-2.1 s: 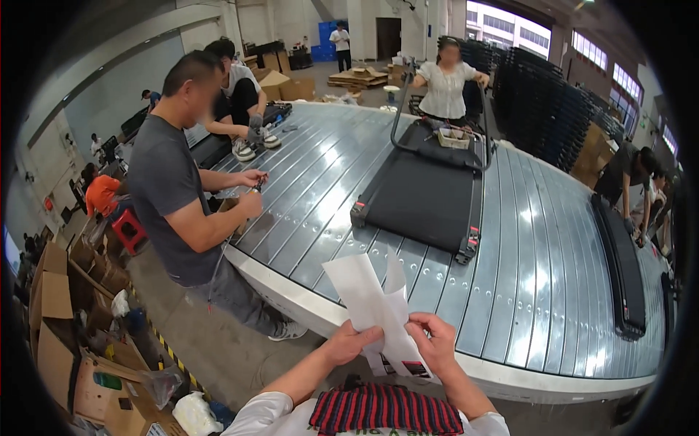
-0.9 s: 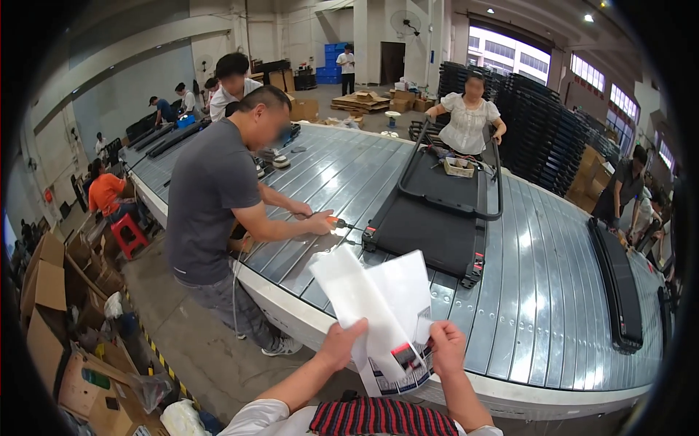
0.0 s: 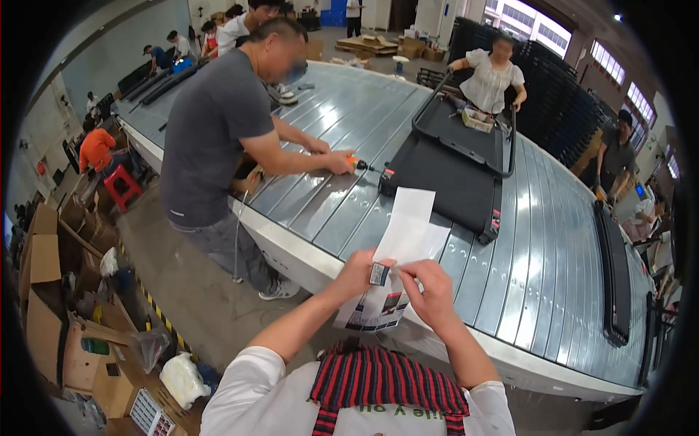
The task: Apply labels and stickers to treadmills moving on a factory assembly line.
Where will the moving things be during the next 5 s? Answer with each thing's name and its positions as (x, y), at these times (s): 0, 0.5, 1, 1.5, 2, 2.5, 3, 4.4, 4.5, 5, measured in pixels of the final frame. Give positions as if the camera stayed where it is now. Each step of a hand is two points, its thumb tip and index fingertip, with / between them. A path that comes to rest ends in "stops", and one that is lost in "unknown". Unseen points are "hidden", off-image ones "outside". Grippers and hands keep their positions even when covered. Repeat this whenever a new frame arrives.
wide white sheet of QR code labels: (402, 272) (388, 287) (361, 256) (392, 244) (407, 234) (403, 231) (381, 223) (362, 205) (363, 196) (369, 196)
narrow white label backing strip: (400, 240) (402, 261) (366, 240) (396, 217) (419, 206) hidden hidden hidden hidden hidden
blue and white QR code sticker: (379, 274) (368, 290) (430, 255) (427, 230) (430, 219) (433, 209) (402, 193) (400, 173) stops
left hand: (391, 271)/(391, 262) (381, 285)/(379, 277) (349, 264)/(350, 258) (368, 254)/(372, 248) (385, 230)/(386, 224) (377, 226)/(382, 222) (365, 223)/(371, 219) (364, 199)/(368, 199) (368, 192)/(369, 194) (373, 190)/(377, 191)
right hand: (405, 274)/(406, 271) (380, 287)/(378, 281) (410, 282)/(426, 268) (412, 264)/(423, 246) (424, 241)/(433, 230) (419, 243)/(436, 225) (399, 227)/(410, 209) (404, 182)/(405, 185) stops

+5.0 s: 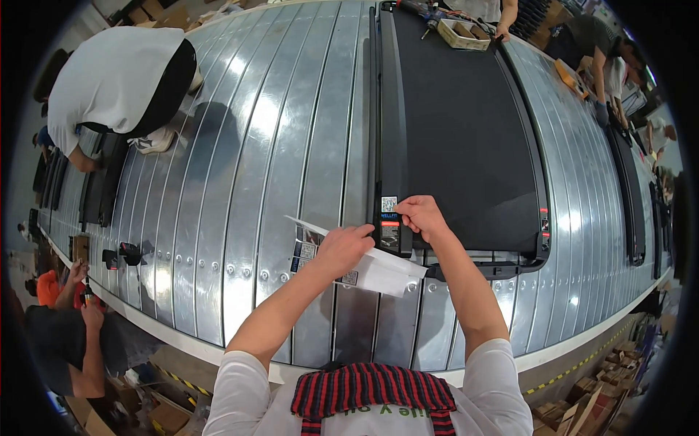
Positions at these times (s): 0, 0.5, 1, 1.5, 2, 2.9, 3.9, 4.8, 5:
wide white sheet of QR code labels: (358, 265) (358, 264) (359, 262) (360, 262) (359, 261) (333, 279) (231, 299) (195, 314) (193, 330)
narrow white label backing strip: hidden hidden hidden hidden hidden hidden (192, 302) (176, 288) (176, 305)
left hand: (359, 249)/(366, 246) (360, 248)/(365, 247) (363, 245)/(366, 244) (369, 241)/(370, 241) (370, 243)/(371, 242) (343, 275)/(342, 274) (209, 321)/(218, 302) (196, 332)/(209, 315) (200, 347)/(215, 336)
right hand: (397, 208)/(398, 212) (398, 208)/(399, 211) (398, 208)/(399, 210) (399, 209)/(400, 212) (400, 208)/(401, 212) (389, 233)/(388, 219) (270, 305)/(269, 300) (222, 344)/(229, 339) (221, 356)/(226, 349)

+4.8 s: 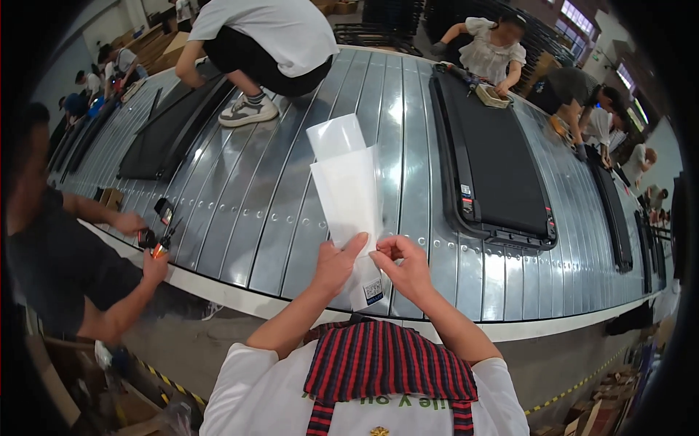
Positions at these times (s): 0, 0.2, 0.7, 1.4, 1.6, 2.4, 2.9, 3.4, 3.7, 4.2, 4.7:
wide white sheet of QR code labels: (354, 223) (351, 236) (375, 236) (387, 217) (376, 216) (381, 223) (361, 269) (348, 329) (328, 382) (298, 404) (227, 420)
narrow white label backing strip: (345, 196) (344, 207) (368, 209) (366, 200) (359, 194) (356, 198) (331, 213) (302, 295) (276, 411) outside outside
red and black warning sticker: hidden hidden hidden (369, 239) (357, 242) (455, 190) (392, 211) (351, 280) (288, 362) hidden hidden
left hand: (359, 234)/(360, 231) (365, 246)/(367, 248) (386, 250)/(386, 253) (369, 227)/(369, 235) (361, 228)/(361, 231) (342, 240)/(345, 235) (326, 289)/(324, 281) (321, 361)/(319, 355) outside/(288, 434) outside outside
right hand: (377, 252)/(383, 249) (375, 263)/(378, 258) (405, 262)/(400, 264) (375, 251)/(378, 242) (371, 251)/(370, 242) (421, 232)/(445, 201) (393, 258)/(392, 239) (374, 322)/(367, 305) (324, 382)/(312, 368) (299, 398)/(284, 395) (223, 415)/(217, 412)

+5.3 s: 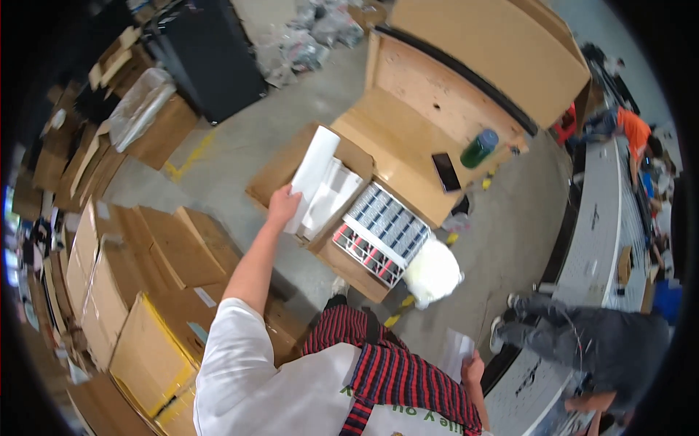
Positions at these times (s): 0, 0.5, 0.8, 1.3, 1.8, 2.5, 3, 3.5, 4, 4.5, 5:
wide white sheet of QR code labels: (459, 354) (451, 341) (464, 351) (479, 374) (473, 379) (463, 357) (452, 346) (453, 327) (482, 324) (477, 427) outside
red and black warning sticker: hidden hidden hidden hidden hidden hidden hidden hidden hidden (504, 426) outside
strip of red and black warning labels: (366, 255) (366, 255) (366, 255) (366, 255) (366, 255) (366, 253) (364, 254) (400, 246) (504, 340) (501, 416) outside
left hand: (301, 195)/(296, 190) (295, 195)/(287, 189) (331, 187)/(328, 183) (392, 284)/(383, 263) (386, 285)/(380, 270) (383, 269)/(374, 268) (379, 272)/(375, 272) (421, 280)/(417, 280) (447, 371)/(455, 367) (493, 406)/(496, 400) outside
right hand: (467, 360)/(472, 351) (476, 341)/(482, 336) (479, 347)/(488, 339) (492, 374)/(500, 365) (481, 383)/(485, 377) (472, 363)/(477, 353) (462, 353)/(468, 344) (458, 324)/(462, 316) (488, 361)/(494, 354) (479, 434)/(492, 430) outside

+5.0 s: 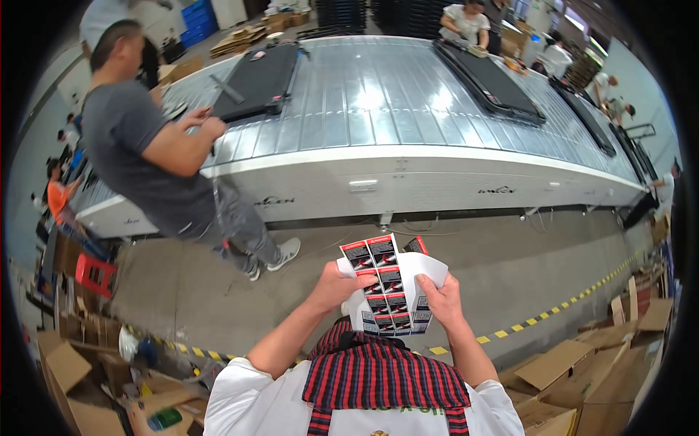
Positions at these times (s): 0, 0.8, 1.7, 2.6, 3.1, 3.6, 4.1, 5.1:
wide white sheet of QR code labels: (406, 292) (432, 189) (472, 137) (472, 107) (496, 120) (490, 123) (488, 120) (479, 121)
red and black warning sticker: (415, 246) (456, 155) (467, 118) (475, 93) hidden hidden hidden hidden
strip of red and black warning labels: (379, 283) (422, 195) (460, 143) (459, 114) (483, 123) (476, 128) (474, 123) (464, 124)
left hand: (372, 281)/(373, 267) (407, 189)/(411, 189) (463, 142)/(460, 139) (454, 110)/(451, 105) (472, 116)/(462, 123) (475, 124)/(469, 129) (475, 121)/(468, 129) (464, 123)/(458, 130)
right hand: (417, 278)/(416, 265) (453, 191)/(462, 159) (484, 137)/(475, 119) (487, 107)/(481, 96) unknown

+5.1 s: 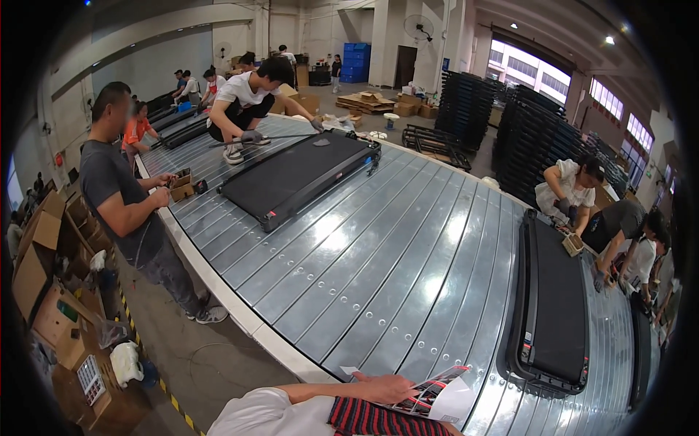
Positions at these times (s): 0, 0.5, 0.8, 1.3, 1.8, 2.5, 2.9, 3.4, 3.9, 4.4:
wide white sheet of QR code labels: (446, 400) (442, 398) (436, 398) (428, 401) (407, 333) (315, 361) (219, 352) (198, 338) (248, 316) (222, 337)
red and black warning sticker: hidden hidden hidden hidden hidden (315, 331) (232, 298) (207, 305) (254, 300) (252, 298)
strip of red and black warning labels: (426, 390) (421, 389) (416, 388) (408, 389) (376, 322) (291, 365) (205, 348) (200, 337) (254, 327) (230, 336)
left hand: (416, 395)/(410, 392) (412, 395)/(409, 391) (405, 390)/(400, 388) (396, 391)/(390, 389) (369, 318)/(369, 317) (276, 364)/(280, 358) (199, 349)/(204, 344) (185, 341)/(185, 330) (91, 332)/(93, 321) (56, 318)/(67, 320)

